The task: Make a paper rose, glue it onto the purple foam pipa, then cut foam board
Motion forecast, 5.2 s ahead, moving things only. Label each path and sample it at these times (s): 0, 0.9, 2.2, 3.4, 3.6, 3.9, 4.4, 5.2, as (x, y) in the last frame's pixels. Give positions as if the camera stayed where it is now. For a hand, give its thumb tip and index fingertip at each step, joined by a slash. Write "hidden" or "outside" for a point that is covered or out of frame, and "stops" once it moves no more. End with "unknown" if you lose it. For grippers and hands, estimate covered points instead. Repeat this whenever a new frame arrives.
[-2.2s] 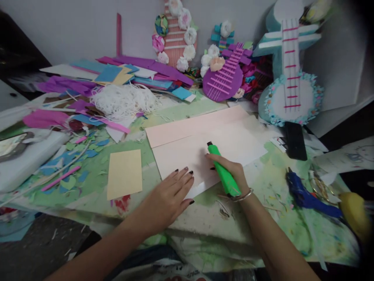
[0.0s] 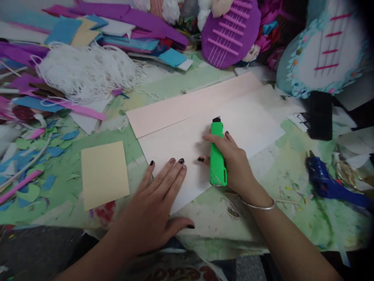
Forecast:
green utility knife: (218, 153) (213, 151) (205, 134) (209, 134) (208, 135) (209, 135) (209, 136) (204, 138)
small pale pink paper square: hidden (179, 183) (179, 183) (179, 183) (180, 177) (170, 154) (152, 128) (153, 131)
left hand: (191, 222)/(187, 171) (188, 220)/(185, 169) (188, 200)/(182, 152) (184, 201)/(189, 177) (176, 186)/(186, 177) (166, 159)/(174, 157) (152, 113)/(157, 114) (148, 111)/(158, 112)
right hand: (204, 156)/(202, 140) (202, 153)/(199, 138) (197, 138)/(192, 125) (200, 138)/(198, 123) (199, 139)/(197, 124) (199, 138)/(198, 123) (199, 139)/(198, 124) (193, 143)/(191, 128)

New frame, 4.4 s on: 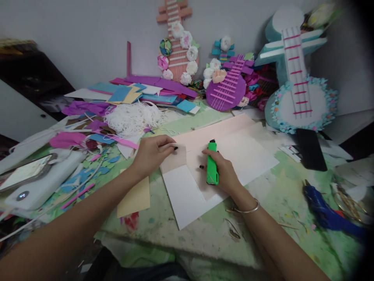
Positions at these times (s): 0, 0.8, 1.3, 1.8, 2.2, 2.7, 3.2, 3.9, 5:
green utility knife: (212, 163) (208, 165) (208, 165) (208, 165) (222, 157) (220, 159) (219, 158) (229, 151) (229, 157)
small pale pink paper square: (176, 158) (176, 160) (178, 161) (175, 158) (172, 156) (170, 154) stops
left hand: (173, 147)/(176, 147) (171, 146)/(176, 146) (176, 144)/(182, 145) (173, 146)/(174, 146) (169, 143)/(166, 142) (164, 143)/(164, 139) stops
right hand: (204, 165)/(203, 154) (200, 168)/(198, 157) (199, 168)/(198, 156) (200, 168)/(198, 156) (219, 162)/(219, 143) (217, 163)/(215, 145) (217, 167)/(212, 146) (235, 148)/(224, 143) (240, 142)/(227, 152)

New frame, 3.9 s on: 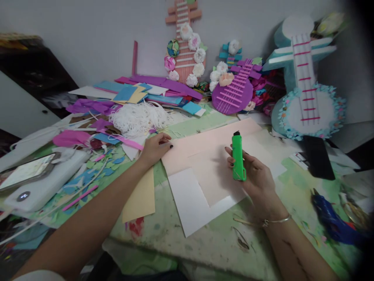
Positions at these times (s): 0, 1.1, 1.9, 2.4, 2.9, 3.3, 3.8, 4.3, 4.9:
green utility knife: (238, 157) (238, 163) (225, 161) (218, 157) (213, 158) (211, 158) (213, 160) stops
left hand: (171, 145)/(170, 140) (171, 146)/(172, 142) (169, 142)/(171, 139) (169, 143)/(171, 139) (168, 143)/(171, 139) (167, 142)/(170, 139) (168, 143)/(171, 140) (187, 158)/(196, 150) (187, 158)/(195, 152)
right hand: (244, 154)/(233, 148) (251, 148)/(236, 158) (230, 165)/(221, 159) (226, 158)/(212, 152) (222, 157)/(206, 154) (221, 157)/(205, 155) (224, 161)/(205, 156) (223, 161)/(205, 156) (229, 165)/(208, 157)

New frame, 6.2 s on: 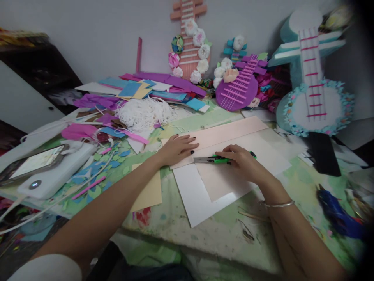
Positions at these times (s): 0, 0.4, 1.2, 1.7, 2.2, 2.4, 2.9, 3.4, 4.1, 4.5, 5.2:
green utility knife: (221, 160) (219, 159) (219, 161) (217, 162) (218, 162) (221, 162) (219, 162) (221, 159) (218, 161) stops
right hand: (236, 161)/(215, 154) (231, 161)/(212, 153) (230, 161)/(212, 155) (228, 162)/(209, 156) (230, 164)/(210, 158) (233, 164)/(213, 158) (231, 164)/(212, 158) (234, 161)/(216, 156) (231, 161)/(212, 156) (227, 160)/(209, 155) (230, 162)/(210, 156)

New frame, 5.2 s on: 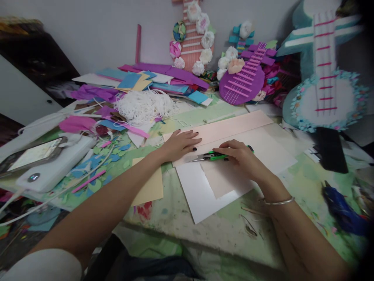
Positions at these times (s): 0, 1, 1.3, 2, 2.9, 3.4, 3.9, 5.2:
green utility knife: (219, 156) (215, 158) (213, 159) (212, 161) (210, 163) (210, 164) (211, 164) (214, 173)
right hand: (233, 157)/(213, 151) (228, 157)/(208, 152) (225, 159)/(205, 153) (225, 160)/(205, 154) (226, 163)/(204, 158) (226, 163)/(204, 158) (227, 165)/(204, 160) (232, 168)/(207, 166)

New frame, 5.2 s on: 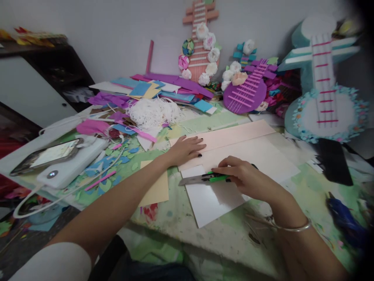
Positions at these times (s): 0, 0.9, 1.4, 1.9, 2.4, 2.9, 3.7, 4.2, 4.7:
green utility knife: (218, 178) (291, 170) (280, 176) (270, 174) (264, 175) (260, 175) (261, 175) (263, 172) (267, 175)
small pale pink paper square: (189, 162) (186, 155) (187, 153) (188, 154) (186, 146) (199, 122) (205, 120) (208, 118) (208, 118)
left hand: (200, 153)/(206, 145) (183, 141)/(182, 139) (183, 137)/(183, 136) (182, 138)/(182, 138) (181, 131)/(180, 130) (196, 112)/(197, 112) unknown
right hand: (235, 174)/(211, 171) (296, 157)/(289, 154) (284, 157)/(273, 158) (269, 171)/(262, 153) (266, 180)/(254, 153) (262, 180)/(251, 152) (261, 179)/(251, 152) (263, 171)/(259, 154) (264, 170)/(260, 157)

